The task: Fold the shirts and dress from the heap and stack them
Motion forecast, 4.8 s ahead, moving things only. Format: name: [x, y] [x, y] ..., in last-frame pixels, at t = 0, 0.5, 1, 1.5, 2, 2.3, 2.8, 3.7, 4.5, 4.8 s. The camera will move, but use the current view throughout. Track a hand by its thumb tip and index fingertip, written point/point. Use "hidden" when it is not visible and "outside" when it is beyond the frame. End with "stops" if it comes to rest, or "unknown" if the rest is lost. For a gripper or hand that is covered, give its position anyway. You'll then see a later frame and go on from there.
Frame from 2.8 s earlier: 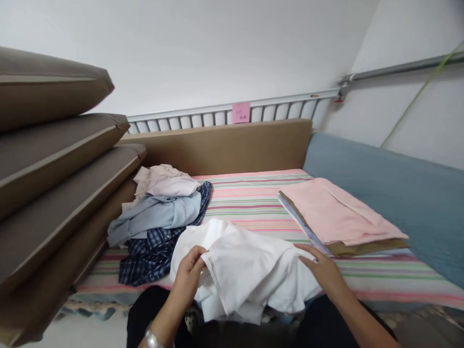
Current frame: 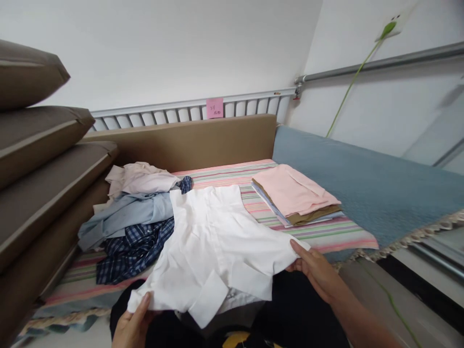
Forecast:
white collared short-sleeve shirt: [216, 251] [218, 269] [228, 236] [217, 227] [218, 238] [218, 240] [218, 244] [218, 234] [208, 232] [218, 237]
right hand: [288, 241]/[286, 253] [331, 241]/[315, 240] [330, 151]/[317, 153] [245, 209]/[243, 205] [270, 249]/[268, 249] [280, 249]/[275, 247] unknown

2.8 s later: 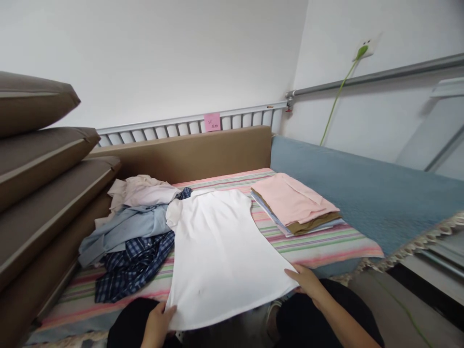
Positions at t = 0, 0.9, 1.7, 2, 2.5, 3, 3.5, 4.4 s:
white collared short-sleeve shirt: [220, 256] [219, 246] [209, 244] [219, 249] [220, 247] [219, 233] [213, 225] [181, 132]
left hand: [176, 304]/[175, 304] [201, 280]/[205, 262] [200, 282]/[205, 262] [199, 284]/[206, 262] [200, 284]/[205, 263] [186, 213]/[187, 210] [179, 204]/[180, 203] [121, 114]/[113, 114]

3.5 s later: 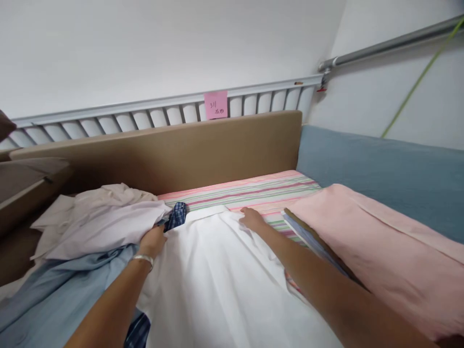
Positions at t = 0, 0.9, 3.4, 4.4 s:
white collared short-sleeve shirt: [221, 280] [62, 22] outside outside

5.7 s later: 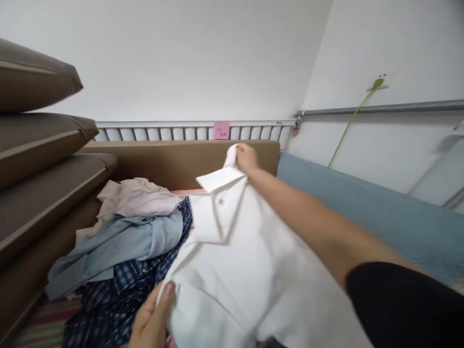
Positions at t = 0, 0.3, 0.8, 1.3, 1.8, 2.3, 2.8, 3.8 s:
white collared short-sleeve shirt: [254, 276] [220, 278] [226, 281] [234, 292] [246, 286] [240, 265] [235, 266] [231, 265]
left hand: [174, 285]/[178, 275] [150, 307]/[150, 308] [157, 310]/[151, 313] [141, 331]/[133, 342] [157, 307]/[160, 311] [191, 259]/[188, 263] [175, 280]/[175, 264] [164, 268]/[160, 269]
right hand: [227, 151]/[223, 153] [212, 221]/[209, 210] [309, 329]/[305, 325] [316, 340]/[305, 333] [325, 327]/[320, 310] [293, 278]/[295, 272] [284, 283]/[281, 276] [286, 273]/[286, 273]

